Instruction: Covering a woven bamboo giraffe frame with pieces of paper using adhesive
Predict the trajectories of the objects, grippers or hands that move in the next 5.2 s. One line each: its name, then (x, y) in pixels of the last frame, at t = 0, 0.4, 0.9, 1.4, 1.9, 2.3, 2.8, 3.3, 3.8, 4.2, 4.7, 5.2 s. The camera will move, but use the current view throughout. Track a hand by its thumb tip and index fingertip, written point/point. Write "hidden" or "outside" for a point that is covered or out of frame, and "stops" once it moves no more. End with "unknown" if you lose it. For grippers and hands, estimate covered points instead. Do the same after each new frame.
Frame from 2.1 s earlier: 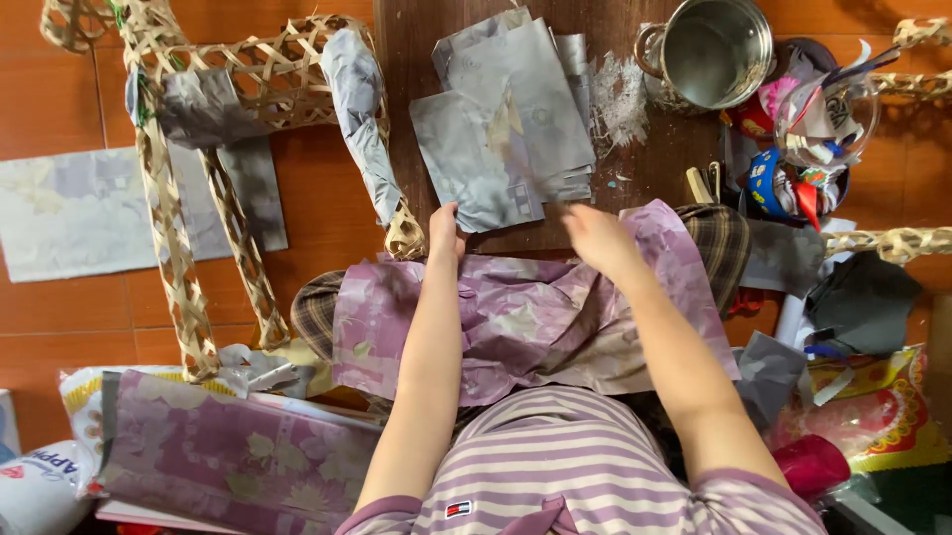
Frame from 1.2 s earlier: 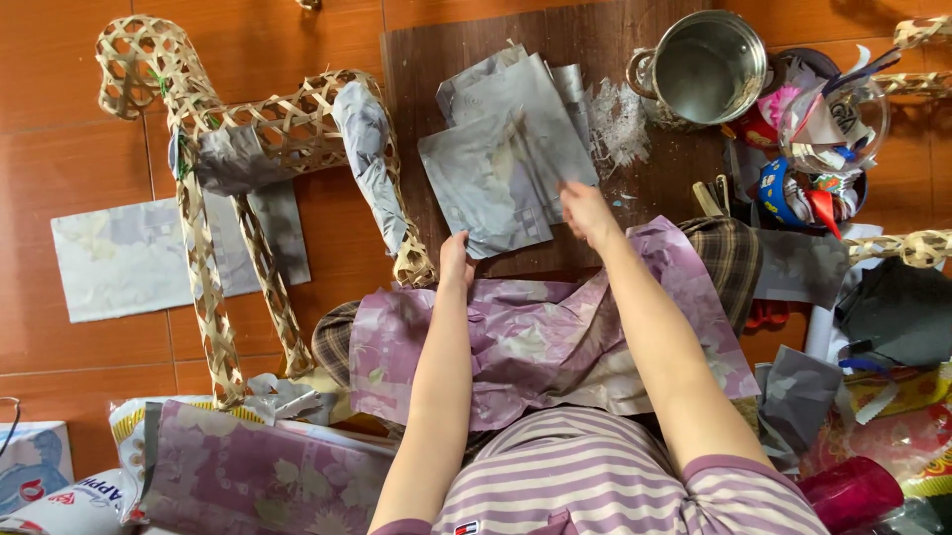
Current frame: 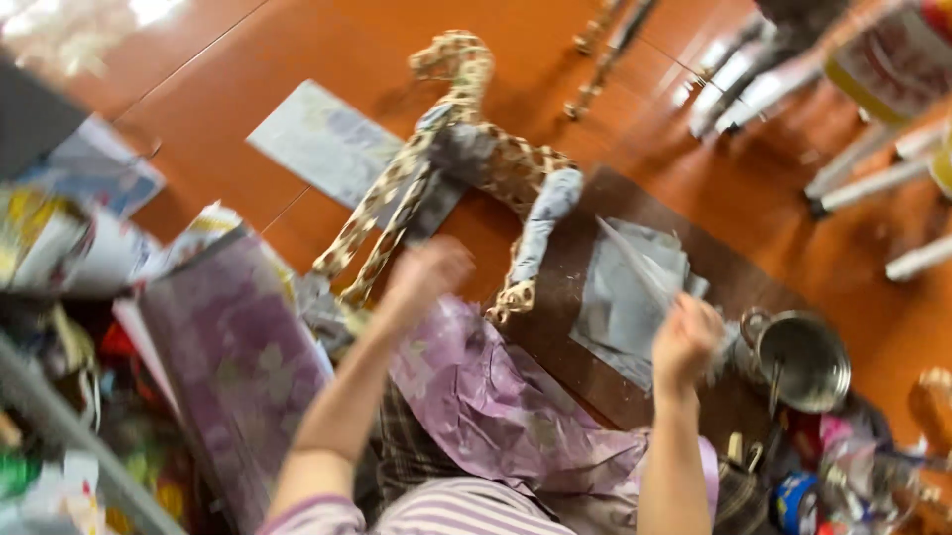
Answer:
woven bamboo giraffe frame: (494, 163) (478, 141) (515, 121) (551, 153) (552, 148) (551, 158) (557, 167) (551, 162) (532, 152) (526, 144) stops
grey paper sheet: (643, 265) (651, 349) (523, 388) (517, 306) (505, 247) (517, 235) (499, 233) (491, 208) (492, 240) (486, 233) (476, 184) (482, 194)
left hand: (463, 279)/(464, 272) (384, 151)/(388, 168) (532, 207)/(519, 189) (472, 229)/(487, 249) (484, 172)/(483, 155) (492, 183)/(494, 156) (483, 178)/(468, 147) (500, 193)/(469, 163) (479, 184)/(445, 149) (470, 177)/(432, 142) (475, 210)/(477, 220) (500, 246)/(506, 243)
right hand: (675, 305)/(672, 296) (680, 387)/(684, 375) (564, 432)/(542, 407) (490, 216)/(505, 219) (487, 153)/(499, 158) (459, 201)/(476, 170) (477, 232)/(490, 203) (496, 249)/(502, 207) (519, 247)/(519, 253) (520, 218)/(497, 222) (472, 199)/(478, 191) (457, 216)/(471, 223)

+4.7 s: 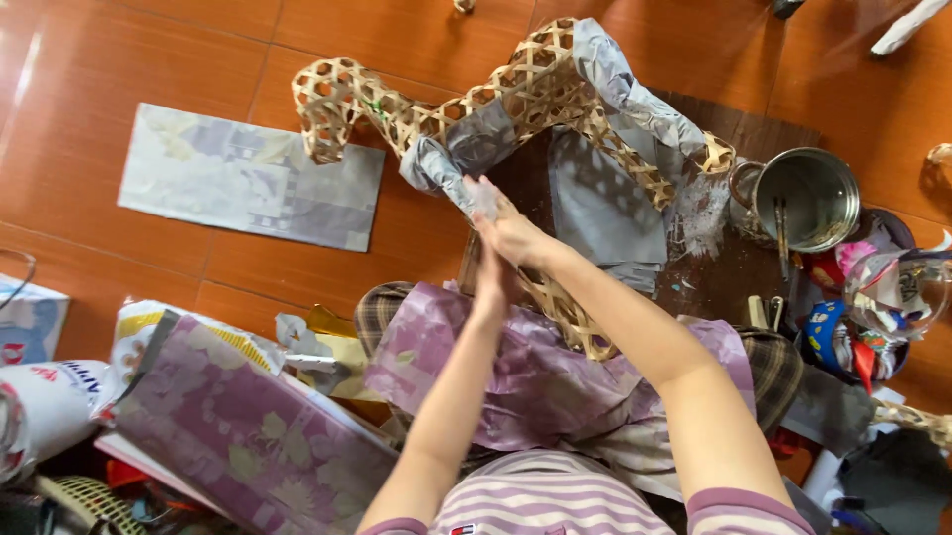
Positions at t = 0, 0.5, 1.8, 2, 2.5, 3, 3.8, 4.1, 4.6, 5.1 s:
woven bamboo giraffe frame: (503, 116) (499, 117) (486, 100) (417, 5) (443, 137) (412, 104) (436, 86) stops
glue brush: (782, 238) (782, 238) (782, 238) (782, 238) (782, 238) (782, 238) (777, 232) (778, 233) (674, 255) (562, 191)
grey paper sheet: (458, 187) (467, 194) (452, 175) (520, 110) (535, 221) (492, 202) (517, 194) stops
grey paper sheet: (607, 201) (607, 201) (607, 201) (607, 201) (607, 201) (597, 214) (596, 213) (593, 209) (582, 211) (578, 211)
left hand: (480, 225)/(479, 227) (516, 246)/(517, 238) (523, 254)/(489, 231) (475, 238)/(422, 188) (527, 216)/(524, 198) (478, 187)/(475, 167) (569, 276)/(539, 258) (548, 265)/(544, 264) stops
right hand: (473, 214)/(471, 200) (458, 234)/(472, 232) (531, 273)/(510, 219) (577, 275)/(585, 184) (468, 357)/(482, 318) (580, 301)/(577, 281) (728, 243)/(732, 240) (778, 280)/(780, 267) (696, 321)/(688, 290) (583, 244)/(577, 212)

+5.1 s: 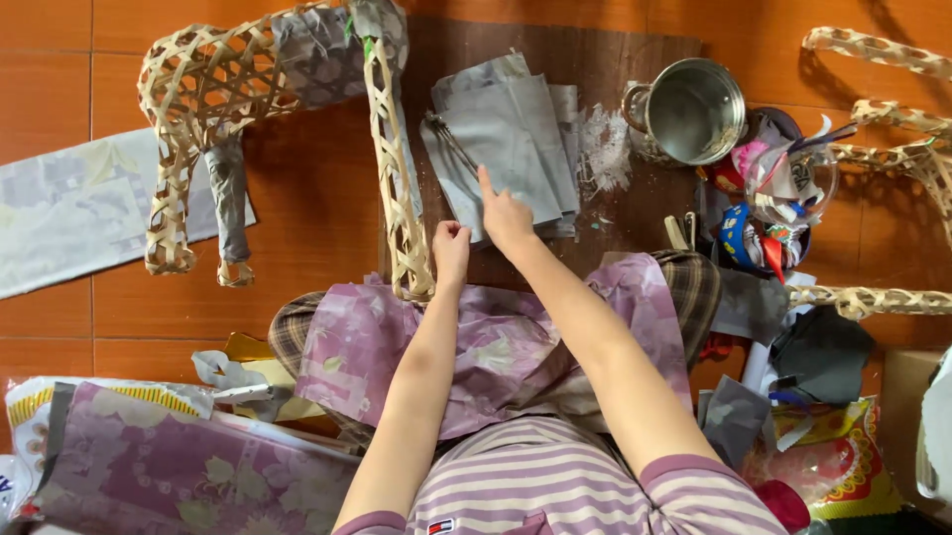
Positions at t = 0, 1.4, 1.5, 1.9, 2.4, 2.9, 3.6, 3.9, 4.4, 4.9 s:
woven bamboo giraffe frame: (283, 65) (283, 65) (283, 65) (283, 65) (283, 65) (283, 65) (301, 136) (338, 126) (353, 146) (342, 138)
glue brush: (458, 152) (508, 138) (508, 147) (479, 166) (559, 107) (666, 145) (661, 172) stops
grey paper sheet: (491, 163) (488, 163) (490, 166) (486, 159) (492, 169) (506, 190) (555, 464) (438, 322) (413, 189) (417, 118)
left hand: (469, 229)/(463, 225) (472, 230)/(470, 223) (472, 231)/(469, 224) (474, 232)/(471, 225) (468, 232)/(466, 224) (479, 223)/(473, 223) (420, 233)/(434, 231) (411, 242)/(424, 234) (367, 230)/(372, 226) (374, 229)/(377, 228)
right hand: (496, 201)/(484, 168) (530, 186)/(528, 175) (536, 181)/(532, 174) (508, 196)/(504, 188) (575, 161)/(571, 162) (646, 163)/(643, 179) (609, 348)/(565, 360) (454, 195)/(459, 198) (442, 115)/(462, 139) (424, 85)/(443, 92)

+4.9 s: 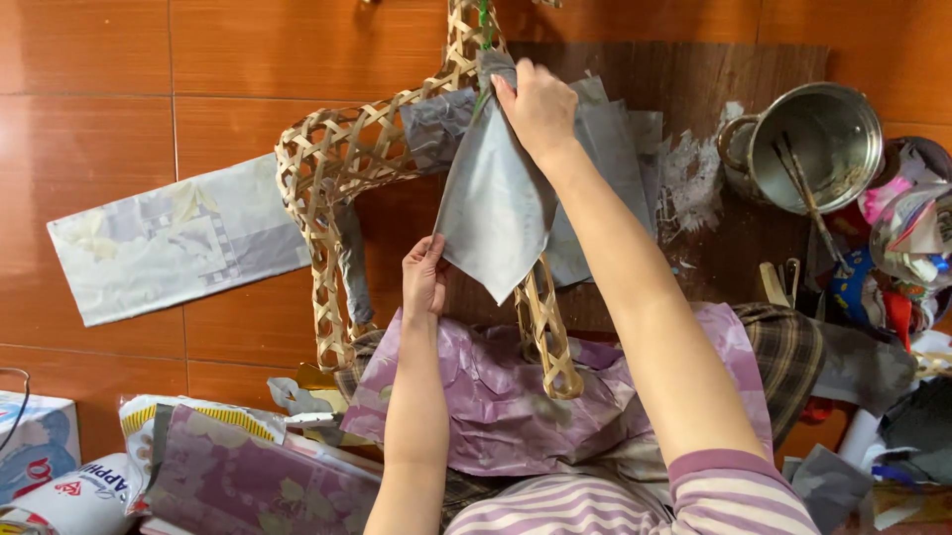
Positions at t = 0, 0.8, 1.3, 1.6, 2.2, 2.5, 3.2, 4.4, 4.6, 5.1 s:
woven bamboo giraffe frame: (406, 137) (394, 142) (389, 142) (379, 125) (384, 120) (383, 105) (365, 96) (298, 88) stops
glue brush: (806, 196) (806, 196) (806, 196) (806, 196) (806, 196) (806, 196) (806, 196) (688, 242) (607, 159) (550, 300)
grey paper sheet: (495, 201) (493, 217) (499, 220) (502, 199) (505, 173) (491, 144) (479, 132) (422, 151) stops
grey paper sheet: (598, 171) (598, 171) (598, 171) (598, 171) (598, 171) (598, 171) (598, 171) (570, 180) (557, 180) (555, 167)
left hand: (439, 240)/(442, 238) (482, 181)/(478, 161) (498, 159)/(468, 107) (504, 147)/(472, 90) (487, 151)/(456, 121) (492, 205)/(470, 179) (484, 186)/(467, 145) (537, 251)/(529, 252) (529, 243)/(522, 243) (527, 228)/(533, 226)
right hand: (502, 75)/(524, 81) (474, 163)/(504, 95) (499, 283)/(515, 231) (532, 253)/(496, 257) (510, 198)/(506, 186) (469, 211)/(478, 176) (503, 283)/(504, 235) (721, 288)/(701, 249) (639, 217)/(627, 185) (589, 354)/(578, 315)

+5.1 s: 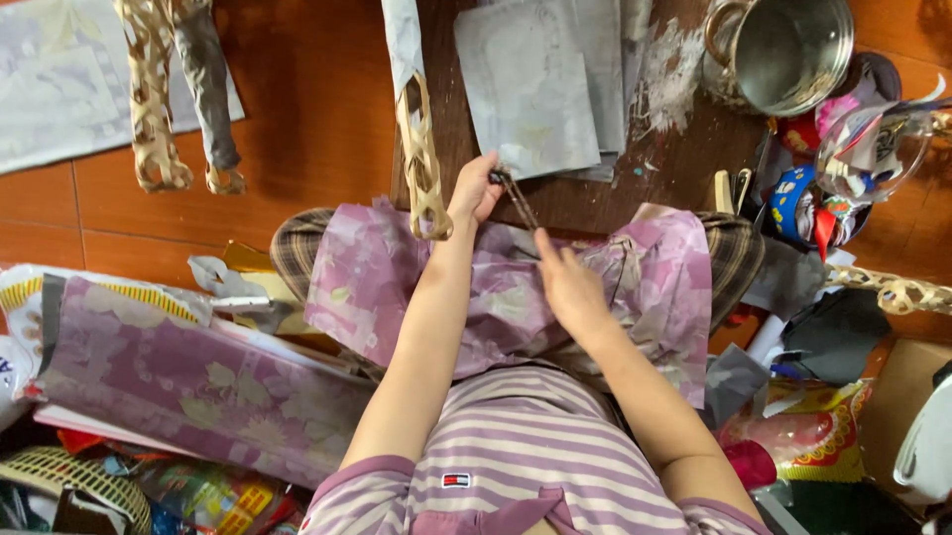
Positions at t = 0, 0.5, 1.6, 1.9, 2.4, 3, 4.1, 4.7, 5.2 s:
woven bamboo giraffe frame: (186, 37) (186, 37) (186, 37) (186, 37) (186, 37) (186, 37) outside outside outside
glue brush: (519, 204) (588, 148) (597, 37) (759, 44) (778, 98) stops
grey paper sheet: hidden hidden hidden hidden hidden (306, 121) (434, 45) (559, 25) (561, 13)
grey paper sheet: (403, 37) (403, 37) (403, 37) (403, 37) (403, 37) (403, 37) outside outside outside
grey paper sheet: (525, 86) (514, 89) (529, 90) (538, 75) (541, 85) (578, 84) (592, 258) (531, 320) (442, 137)
left hand: (491, 151)/(496, 151) (489, 157)/(488, 151) (495, 150)/(498, 145) (509, 137)/(506, 144) (519, 137)/(488, 122) (333, 252)/(363, 214) (272, 41)/(287, 35) (482, 186)/(466, 148) (371, 94)/(341, 41)
right hand: (550, 267)/(542, 229) (601, 206)/(595, 203) (613, 85)/(612, 80) (726, 59)/(730, 50) (673, 103)/(662, 77) (651, 104)/(648, 90) (667, 262)/(653, 247) (561, 283)/(529, 286) outside/(413, 6)

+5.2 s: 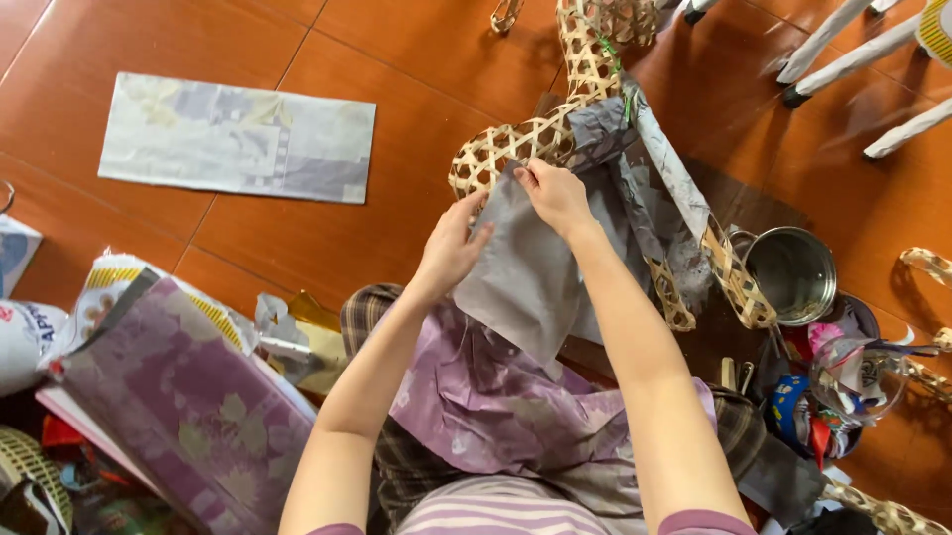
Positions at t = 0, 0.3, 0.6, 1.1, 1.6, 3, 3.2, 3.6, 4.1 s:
woven bamboo giraffe frame: (565, 140) (559, 135) (562, 142) (555, 143) (555, 144) (555, 128) (566, 128) (558, 130) (566, 90)
grey paper sheet: (640, 220) (633, 205) (635, 208) (630, 214) (628, 212) (653, 200) (660, 204) (644, 211) (646, 176)
grey paper sheet: (669, 171) (664, 166) (668, 175) (661, 181) (659, 175) (673, 173) (682, 170) (664, 154) (677, 110)
grey paper sheet: (521, 270) (509, 267) (515, 266) (503, 258) (497, 224) (507, 202) (514, 202) (509, 228) (513, 192)
left hand: (495, 226)/(488, 190) (504, 187)/(502, 156) (503, 188)/(505, 163) (488, 206)/(474, 177) (526, 237)/(479, 224) (519, 229)/(523, 230) (525, 222)/(524, 224) (502, 222)/(514, 224) (553, 234)/(526, 219)
right hand: (512, 173)/(530, 185) (506, 164)/(519, 172) (499, 194)/(506, 174) (488, 219)/(514, 190) (508, 267)/(513, 238) (515, 261)/(520, 236) (514, 288)/(518, 276) (760, 295)/(732, 290) (772, 245)/(747, 229)

